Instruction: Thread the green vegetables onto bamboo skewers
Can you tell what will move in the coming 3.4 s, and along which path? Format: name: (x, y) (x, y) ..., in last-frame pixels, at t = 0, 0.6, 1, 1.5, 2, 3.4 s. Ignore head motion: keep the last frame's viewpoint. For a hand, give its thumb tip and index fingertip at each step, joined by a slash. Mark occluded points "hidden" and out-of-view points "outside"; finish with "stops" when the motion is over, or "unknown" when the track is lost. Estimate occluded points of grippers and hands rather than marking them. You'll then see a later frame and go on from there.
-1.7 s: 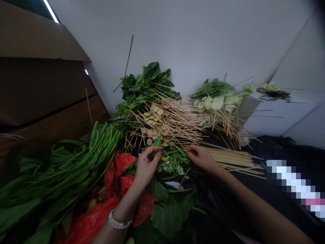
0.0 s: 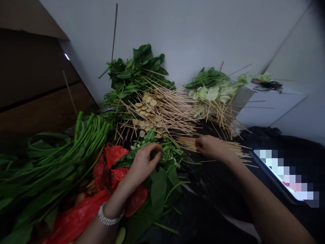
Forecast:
bamboo skewer: hidden hidden hidden (193, 143) (176, 145) (174, 147)
broad dark green leaf: (159, 180) (159, 180) (159, 180) (149, 163) (149, 162) (147, 161)
left hand: (160, 153)/(164, 152) (160, 149)/(161, 150) (158, 147)/(159, 143) (155, 144)/(155, 142) (154, 144)/(152, 142) (151, 143)/(148, 140)
right hand: (199, 147)/(198, 149) (187, 147)/(185, 150) (195, 149)/(195, 153) (191, 145)/(191, 149) (178, 148)/(174, 148) (177, 150)/(172, 150)

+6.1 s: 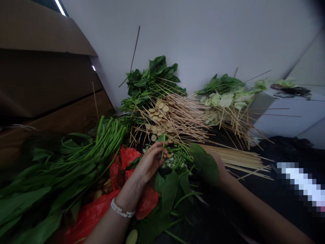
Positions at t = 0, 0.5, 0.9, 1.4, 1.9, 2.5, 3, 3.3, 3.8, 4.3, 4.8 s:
bamboo skewer: (196, 152) (188, 152) (187, 152) (186, 153) (186, 153) (188, 152) (215, 144) (214, 144) (212, 142) (202, 142) (187, 152)
broad dark green leaf: (205, 163) (184, 167) (184, 168) (183, 168) (182, 168) (184, 169) (210, 151) (208, 151) (206, 153) (202, 158) (182, 173)
large pointed green leaf: (170, 190) (170, 190) (170, 190) (170, 190) (170, 190) (170, 190) (170, 190) (170, 190) (169, 194) (164, 184) (161, 177)
short green stem piece: (164, 147) (164, 148) (161, 151) (162, 151) (161, 154) (174, 152) (200, 133) (198, 132) (194, 134) (189, 142) (174, 152)
left hand: (166, 148)/(167, 144) (168, 148)/(168, 143) (163, 145)/(162, 143) (164, 146)/(163, 144) (165, 147)/(163, 146) (173, 152)/(174, 152) (179, 164)/(181, 163) (181, 166)/(182, 166) (186, 178)/(185, 171) (177, 165)/(175, 161) (164, 146)/(164, 143)
right hand: (192, 157)/(187, 154) (191, 156)/(185, 154) (190, 156)/(185, 154) (190, 157)/(184, 154) (190, 157)/(184, 155) (193, 156)/(186, 152) (206, 145)/(201, 141) (208, 147)/(203, 141) (204, 147)/(201, 143) (203, 149)/(197, 146) (192, 157)/(186, 153)

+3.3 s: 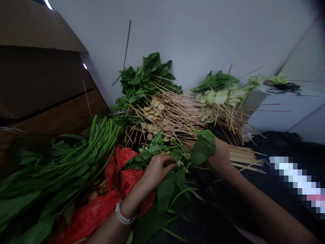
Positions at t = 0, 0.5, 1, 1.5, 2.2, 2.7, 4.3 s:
bamboo skewer: (209, 141) (206, 139) (197, 139) (183, 150) (182, 150) (181, 152) (207, 143)
broad dark green leaf: (203, 148) (201, 150) (197, 155) (178, 171) (177, 171) (176, 172) (206, 151)
large pointed green leaf: (166, 190) (165, 193) (160, 182) (156, 176) (154, 175) (156, 174) (187, 144)
short green stem piece: (193, 129) (189, 132) (185, 140) (170, 151) (170, 151) (169, 151) hidden
left hand: (177, 164)/(178, 164) (182, 176)/(181, 169) (172, 163)/(171, 160) (159, 145)/(159, 142) (160, 144)/(160, 142) (159, 145)/(158, 144) (180, 164)/(176, 168)
right hand: (203, 144)/(198, 139) (199, 144)/(196, 141) (198, 146)/(193, 143) (187, 155)/(181, 151) (188, 155)/(181, 152) (187, 156)/(180, 154) (196, 145)/(193, 140)

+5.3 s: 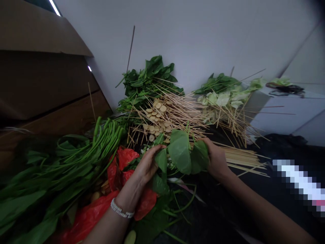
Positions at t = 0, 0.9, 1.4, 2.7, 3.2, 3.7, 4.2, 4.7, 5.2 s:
bamboo skewer: (198, 140) (185, 153) (184, 154) (183, 156) (210, 144) (208, 144) (201, 148) (184, 154) (183, 155)
broad dark green leaf: (200, 157) (177, 173) (176, 174) (175, 174) (210, 155) (216, 157) (209, 157) (177, 174) (175, 175)
large pointed green leaf: (180, 152) (164, 165) (163, 167) (163, 176) (198, 143) (210, 141) (195, 153) (166, 168) (164, 174)
small green leaf: (161, 161) (153, 162) (153, 163) (158, 169) (184, 125) (186, 124) (175, 134) (160, 155) (159, 166)
thin green stem piece: hidden hidden hidden hidden hidden (174, 162) (163, 146) (157, 142) (161, 146)
left hand: (164, 149)/(164, 148) (159, 145)/(156, 143) (160, 145)/(159, 143) (166, 148)/(164, 148) (161, 143)/(165, 145) (174, 167)/(177, 160) (167, 148)/(168, 151) (160, 146)/(159, 139) (161, 147)/(162, 144)
right hand: (201, 148)/(196, 145) (189, 157)/(183, 155) (188, 158)/(182, 156) (186, 159)/(180, 158) (202, 146)/(199, 144) (200, 152)/(200, 154) (195, 157)/(198, 160) (188, 157)/(183, 156) (190, 159)/(183, 157)

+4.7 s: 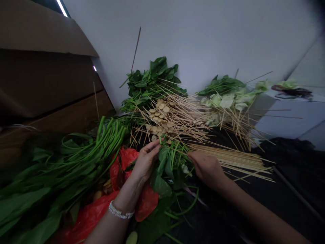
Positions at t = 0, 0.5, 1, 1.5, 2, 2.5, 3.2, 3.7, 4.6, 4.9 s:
bamboo skewer: (187, 155) (186, 156) (187, 154) (187, 155) (186, 156) (185, 158) (217, 135) (212, 146) (209, 147) (200, 151)
broad dark green leaf: (179, 176) (178, 177) (180, 176) (179, 177) (178, 177) (177, 179) (247, 147) (221, 156) (219, 155) (212, 162)
large pointed green leaf: (169, 169) (167, 175) (169, 171) (169, 171) (167, 174) (166, 176) (223, 120) (217, 141) (209, 146) (195, 162)
small green leaf: (162, 156) (161, 166) (162, 163) (161, 164) (161, 166) (160, 168) (203, 126) (192, 131) (187, 135) (174, 154)
thin green stem piece: (160, 142) (164, 147) (164, 146) (165, 146) (165, 149) (167, 150) hidden hidden hidden hidden
small green leafy sprig: hidden hidden hidden hidden hidden hidden hidden hidden (173, 159) (164, 146)
left hand: (163, 147)/(162, 140) (165, 148)/(165, 144) (164, 146)/(164, 144) (165, 148)/(164, 146) (166, 149)/(165, 148) (168, 151)/(168, 150) (161, 145)/(163, 148) (170, 161)/(168, 160) (174, 159)/(174, 160) (163, 145)/(164, 150)
right hand: (191, 159)/(186, 158) (193, 160)/(186, 158) (192, 159)/(186, 157) (192, 159)/(186, 157) (191, 161)/(185, 159) (190, 161)/(184, 160) (216, 140)/(209, 141) (206, 151)/(207, 154) (202, 154)/(204, 159) (197, 159)/(194, 156)

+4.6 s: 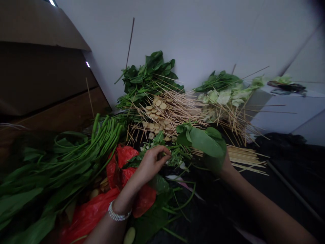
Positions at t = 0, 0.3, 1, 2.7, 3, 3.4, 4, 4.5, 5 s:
bamboo skewer: (206, 144) (197, 148) (185, 151) hidden (206, 141) (204, 135) (203, 135) (194, 141) (195, 142)
broad dark green leaf: (215, 150) (208, 158) (181, 172) hidden (212, 153) (210, 151) (209, 151) (192, 160) (192, 160)
large pointed green leaf: (206, 142) (192, 159) (170, 170) hidden (196, 152) (195, 151) (193, 151) (179, 158) (179, 156)
small green leaf: (184, 131) (171, 151) (159, 162) hidden (182, 134) (182, 134) (181, 134) (170, 144) (170, 143)
small green leafy sprig: (170, 156) (161, 143) (161, 149) hidden (176, 150) (176, 150) (176, 149) hidden hidden
left hand: (171, 156)/(171, 156) (159, 142)/(161, 147) (162, 145)/(159, 142) (152, 141)/(154, 138) (158, 152)/(162, 147) (153, 141)/(157, 140) (154, 140)/(153, 137) (151, 138)/(152, 137) (153, 132)/(154, 130)
right hand: (199, 150)/(201, 155) (193, 155)/(191, 153) (192, 155)/(185, 155) unknown

